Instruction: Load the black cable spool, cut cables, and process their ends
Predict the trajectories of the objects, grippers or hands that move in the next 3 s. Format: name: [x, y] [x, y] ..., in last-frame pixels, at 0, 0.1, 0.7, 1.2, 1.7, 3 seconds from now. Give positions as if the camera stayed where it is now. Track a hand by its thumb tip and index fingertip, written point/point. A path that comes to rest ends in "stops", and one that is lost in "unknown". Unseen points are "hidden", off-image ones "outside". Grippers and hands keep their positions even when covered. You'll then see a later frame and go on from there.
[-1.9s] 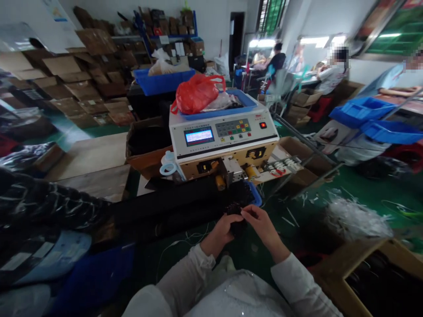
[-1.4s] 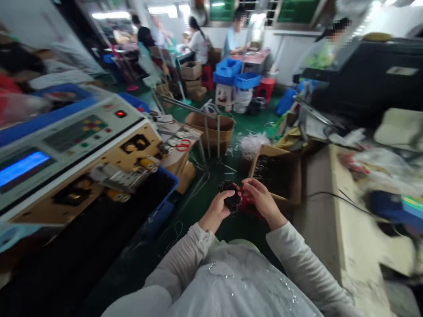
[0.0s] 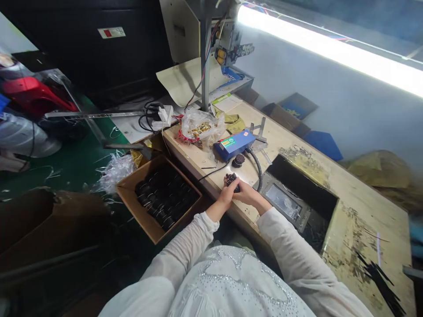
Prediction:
bundle of short black cables: [231, 182] [233, 183] [242, 184] [240, 175] [243, 177] [234, 183]
left hand: [238, 178]/[236, 177] [239, 178]/[234, 177] [247, 180]/[239, 174] [234, 173]/[235, 170] [250, 185]/[235, 168] [236, 173]/[232, 167]
right hand: [230, 196]/[228, 187] [230, 195]/[228, 186] [240, 194]/[239, 192] [236, 184]/[237, 182] [241, 186]/[242, 186] [254, 168]/[243, 179]

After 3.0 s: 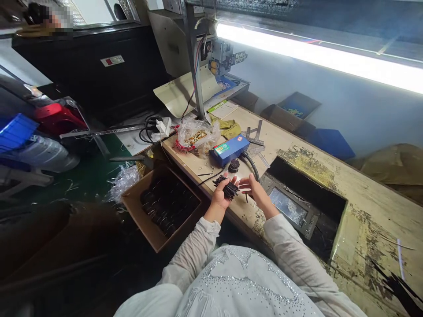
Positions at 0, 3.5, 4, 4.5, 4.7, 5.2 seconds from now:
bundle of short black cables: [229, 189] [194, 243] [198, 249] [204, 256] [193, 263] [198, 264]
left hand: [229, 180]/[227, 173] [198, 242]/[196, 238] unknown

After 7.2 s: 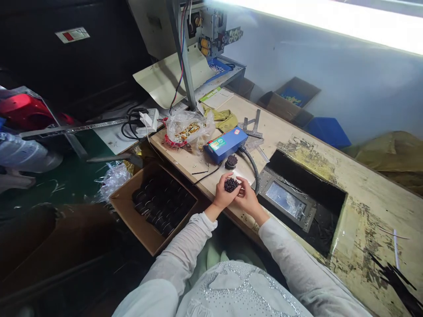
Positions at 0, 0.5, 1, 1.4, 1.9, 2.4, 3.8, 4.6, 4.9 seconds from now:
bundle of short black cables: [231, 185] [231, 188] [231, 188] [231, 189] [233, 189] [231, 188] [228, 188] [233, 189] [235, 196]
left hand: [239, 187]/[233, 174] [239, 190]/[233, 174] [239, 192]/[230, 171] [241, 192]/[229, 170] [241, 193]/[225, 169] [241, 191]/[226, 168] [231, 181]/[223, 177] [240, 192]/[224, 174] [241, 200]/[234, 172]
right hand: [231, 196]/[235, 179] [235, 199]/[235, 179] [239, 200]/[232, 179] [237, 200]/[228, 184] [237, 200]/[225, 185] [237, 201]/[231, 181] [226, 200]/[225, 181] [232, 203]/[229, 193] [234, 214]/[231, 207]

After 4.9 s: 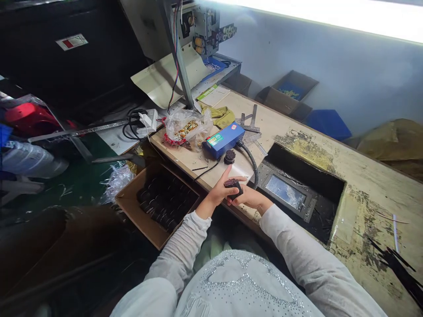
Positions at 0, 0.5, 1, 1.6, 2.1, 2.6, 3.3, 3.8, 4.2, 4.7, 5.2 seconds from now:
bundle of short black cables: [233, 188] [228, 188] [228, 181] [229, 184] [229, 186] [228, 182] [228, 189] [226, 188] [228, 182] stops
left hand: [238, 191]/[232, 166] [235, 184]/[231, 167] [238, 182]/[227, 163] [236, 185]/[224, 164] [234, 180]/[224, 164] [237, 183]/[224, 163] [233, 182]/[228, 170] [230, 181]/[224, 171] [235, 182]/[228, 169] [236, 185]/[229, 167] [238, 184]/[222, 163]
right hand: [233, 205]/[230, 198] [233, 196]/[229, 189] [229, 192]/[233, 171] [233, 193]/[232, 172] [233, 196]/[222, 177] [234, 190]/[232, 168] [232, 186]/[235, 188] [235, 187]/[236, 182] [229, 192]/[231, 174] [233, 192]/[232, 173] [233, 196]/[223, 178]

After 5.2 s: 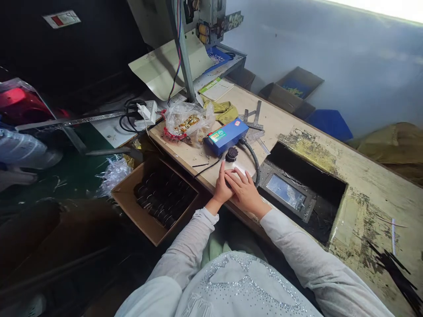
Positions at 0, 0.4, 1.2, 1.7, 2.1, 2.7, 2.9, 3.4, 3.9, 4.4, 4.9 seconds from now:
bundle of short black cables: [230, 183] [232, 183] [231, 182] [233, 186] [235, 191] [240, 190] [240, 189] [239, 191] [234, 194] [230, 200] [232, 208]
right hand: [234, 195]/[224, 176] [238, 200]/[224, 182] [240, 194]/[226, 177] [236, 201]/[236, 182] [231, 208]/[226, 193] [232, 207]/[228, 189] [232, 205]/[229, 190] [234, 210]/[233, 198] [232, 213]/[232, 208] [245, 196]/[242, 184] [240, 204]/[228, 192]

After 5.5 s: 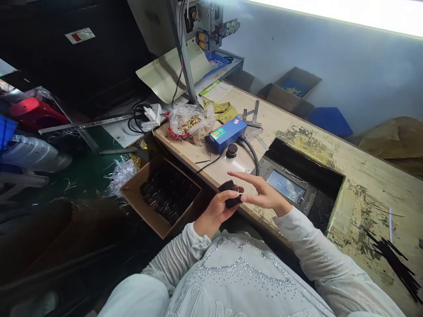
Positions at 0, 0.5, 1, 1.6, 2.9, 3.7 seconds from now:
bundle of short black cables: [229, 194] [231, 195] [232, 198] [229, 205] [216, 202] [161, 205]
left hand: [238, 195]/[238, 191] [239, 197]/[238, 190] [246, 206]/[244, 201] [236, 212]/[239, 206] [223, 204]/[226, 197] [165, 201]/[168, 200]
right hand: [240, 199]/[230, 177] [241, 209]/[233, 185] [242, 201]/[233, 180] [235, 199]/[224, 184] [220, 195]/[208, 190] unknown

